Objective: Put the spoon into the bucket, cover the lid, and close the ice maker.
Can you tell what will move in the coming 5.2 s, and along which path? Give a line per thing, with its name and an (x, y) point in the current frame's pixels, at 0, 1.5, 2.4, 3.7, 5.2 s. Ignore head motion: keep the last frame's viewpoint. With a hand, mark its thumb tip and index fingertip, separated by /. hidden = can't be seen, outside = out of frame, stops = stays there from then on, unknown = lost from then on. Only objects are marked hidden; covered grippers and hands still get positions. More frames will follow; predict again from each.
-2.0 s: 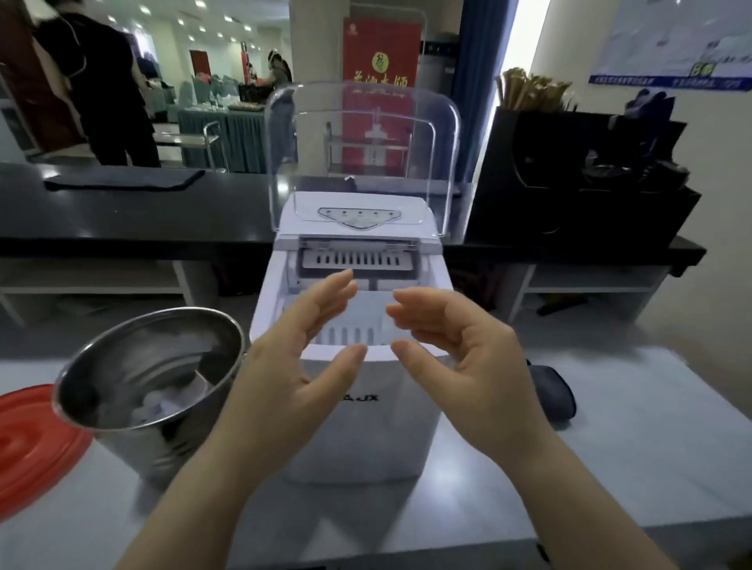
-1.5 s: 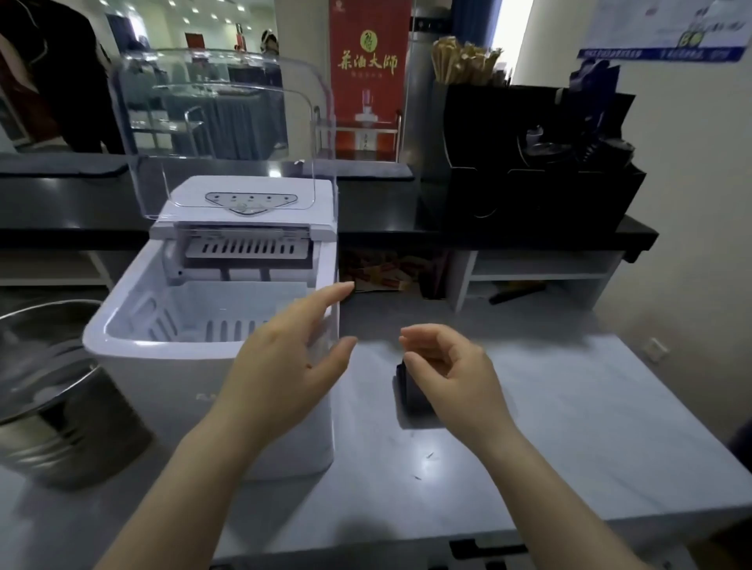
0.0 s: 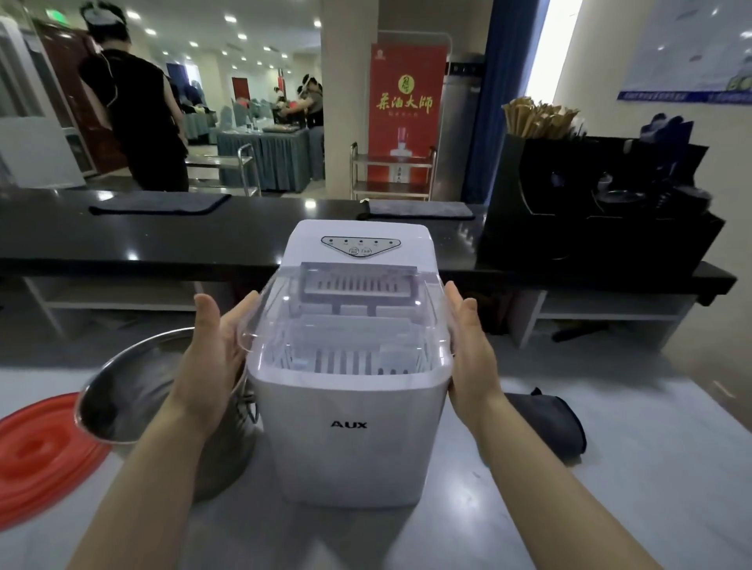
clear ice maker lid: (350, 320) (390, 316) stops
red round bucket lid: (33, 452) (33, 452) (50, 463) outside (118, 344)
left hand: (209, 292)/(274, 290) (75, 387)/(94, 358) outside outside outside/(19, 307)
right hand: (454, 290)/(433, 279) (135, 384)/(131, 361) (20, 502)/(63, 424) outside (169, 332)/(181, 309)

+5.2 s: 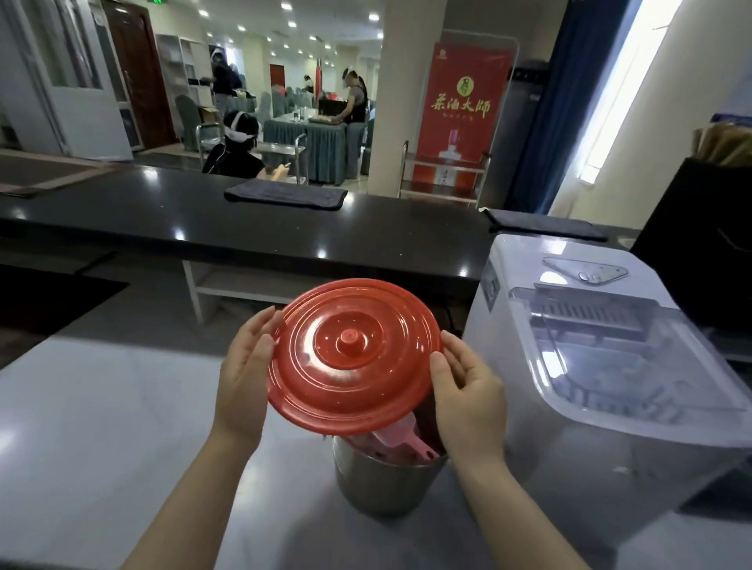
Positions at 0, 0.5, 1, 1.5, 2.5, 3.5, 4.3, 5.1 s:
clear ice maker lid: (623, 358) (623, 358) (623, 358) (623, 358) (623, 358) (611, 357) (605, 232) (618, 221)
red round bucket lid: (351, 353) (384, 387) (364, 384) (321, 375) (312, 367) stops
steel ice bucket: (388, 464) (388, 464) (364, 473) (320, 461) (322, 436) stops
left hand: (271, 333)/(280, 308) (326, 372)/(314, 335) (304, 372)/(293, 334) (270, 370)/(264, 332) (499, 437)/(481, 366) (646, 432)/(594, 357) (580, 265)/(546, 203) (631, 332)/(596, 266)
right hand: (435, 351)/(439, 326) (446, 397)/(466, 363) (431, 407)/(444, 363) (372, 395)/(379, 354) (579, 438)/(558, 384) outside (690, 289)/(740, 237) (702, 340)/(685, 318)

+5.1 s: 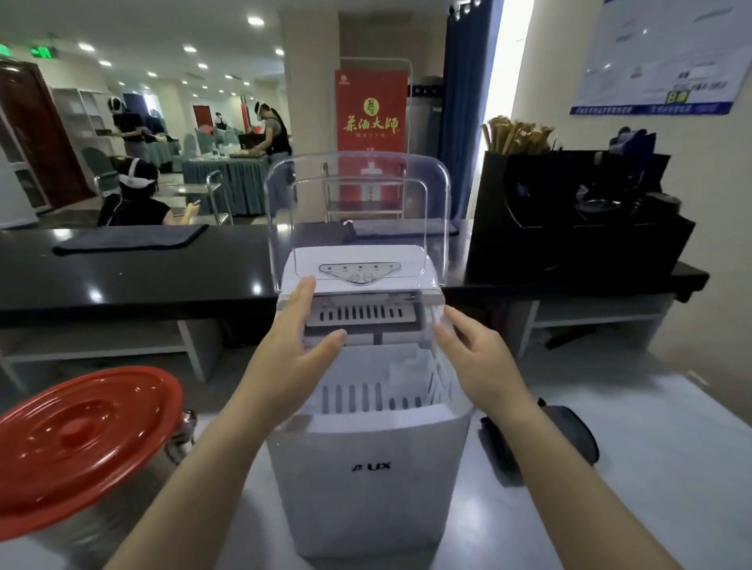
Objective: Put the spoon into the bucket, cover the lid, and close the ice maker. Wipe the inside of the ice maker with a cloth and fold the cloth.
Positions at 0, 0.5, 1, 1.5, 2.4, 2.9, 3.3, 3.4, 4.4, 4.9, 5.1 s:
dark gray cloth: (562, 435) (562, 435) (543, 438) (550, 462) (701, 386) (566, 321) (483, 275) (459, 262) (326, 302) (316, 354) (311, 352)
left hand: (344, 327)/(313, 268) (578, 395)/(569, 331) (544, 484)/(521, 440) (557, 513)/(518, 449) (631, 391)/(640, 332) (486, 272)/(507, 282) unknown
right hand: (435, 320)/(439, 300) (553, 403)/(540, 385) (547, 476)/(527, 423) (566, 485)/(551, 468) (683, 379)/(607, 338) (602, 300)/(567, 252) unknown

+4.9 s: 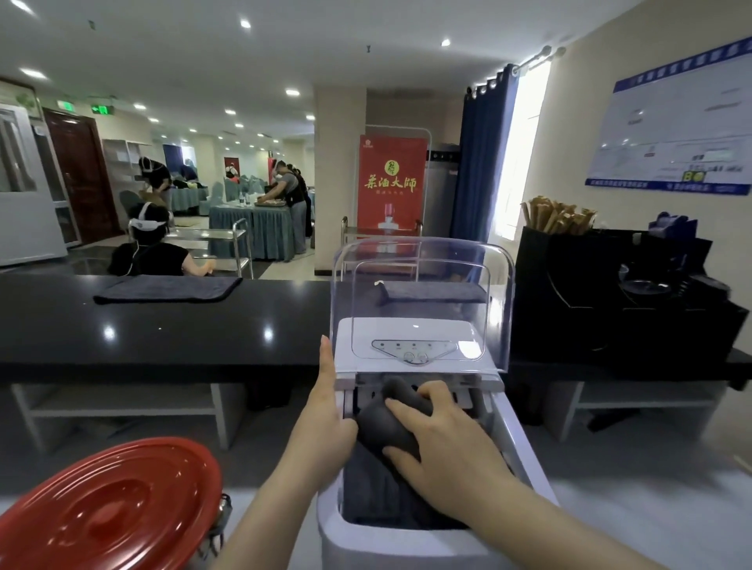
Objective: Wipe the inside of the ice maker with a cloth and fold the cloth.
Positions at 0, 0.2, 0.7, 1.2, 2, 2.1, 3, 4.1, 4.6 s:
dark gray cloth: (382, 452) (379, 450) (436, 450) (402, 450) (403, 455) (387, 454) (439, 461) (501, 433) (501, 448)
left hand: (346, 416)/(321, 331) (345, 417)/(323, 332) (351, 419)/(325, 331) (358, 417)/(322, 332) (361, 416)/(327, 330) (363, 417)/(328, 331) (351, 420)/(327, 332) stops
right hand: (384, 439)/(383, 388) (373, 439)/(370, 387) (434, 417)/(449, 400) (398, 442)/(418, 404) (409, 455)/(410, 423) (393, 468)/(383, 424) (455, 456)/(444, 439) (482, 419)/(487, 381) (462, 431)/(488, 419)

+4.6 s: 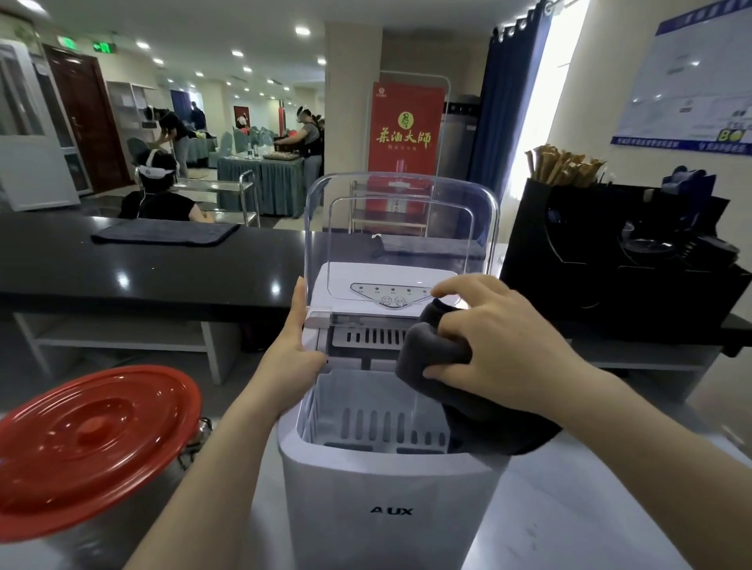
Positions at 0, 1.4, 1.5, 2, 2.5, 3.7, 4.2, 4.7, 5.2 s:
dark gray cloth: (458, 382) (436, 354) (439, 354) (467, 369) (483, 381) (387, 390) (376, 398) (359, 413) (399, 408)
left hand: (323, 357)/(301, 274) (317, 362)/(306, 275) (317, 361)/(303, 276) (322, 361)/(303, 274) (324, 359)/(304, 275) (319, 327)/(305, 273) stops
right hand: (422, 365)/(448, 355) (357, 356)/(361, 353) (362, 352)/(362, 352) (384, 360)/(378, 327) (395, 371)/(425, 329) (358, 427)/(310, 401) (358, 406)/(313, 380) (353, 432)/(313, 417) (393, 438)/(343, 456)

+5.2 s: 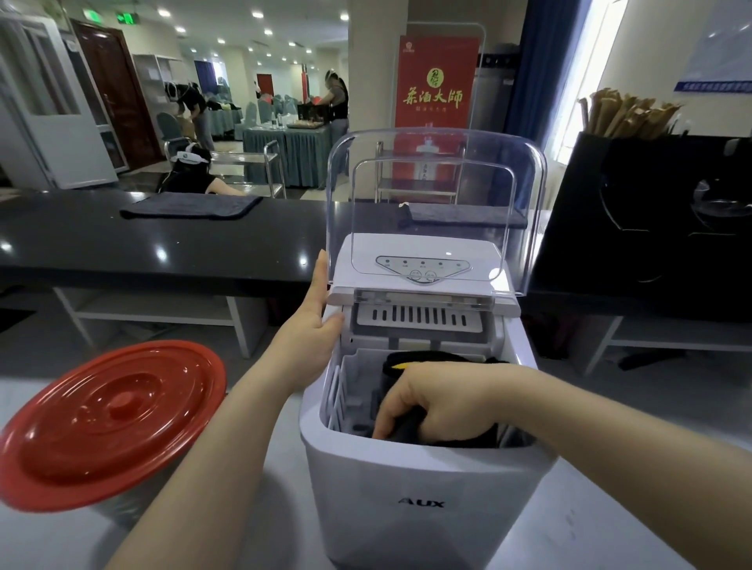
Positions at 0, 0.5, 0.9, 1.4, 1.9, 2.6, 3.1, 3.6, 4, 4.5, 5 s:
dark gray cloth: (429, 394) (440, 391) (443, 378) (477, 350) (469, 368) (471, 371) (460, 374) (451, 376) (461, 311) (435, 236) (387, 247)
left hand: (342, 304)/(325, 242) (342, 305)/(325, 241) (343, 304)/(324, 241) (343, 303)/(322, 242) (345, 302)/(322, 245) (343, 304)/(323, 245) (344, 318)/(320, 251) (348, 323)/(337, 252) (362, 317)/(339, 240) (344, 234)/(338, 209) (336, 240)/(342, 211)
right hand: (422, 426)/(369, 443) (500, 404)/(437, 441) (502, 402)/(439, 419) (526, 327)/(480, 320) (498, 393)/(468, 344) (501, 391)/(477, 345) (492, 374)/(457, 341) (481, 377)/(451, 344) (489, 303)/(484, 253) (450, 191)/(480, 161) (377, 164)/(379, 160)

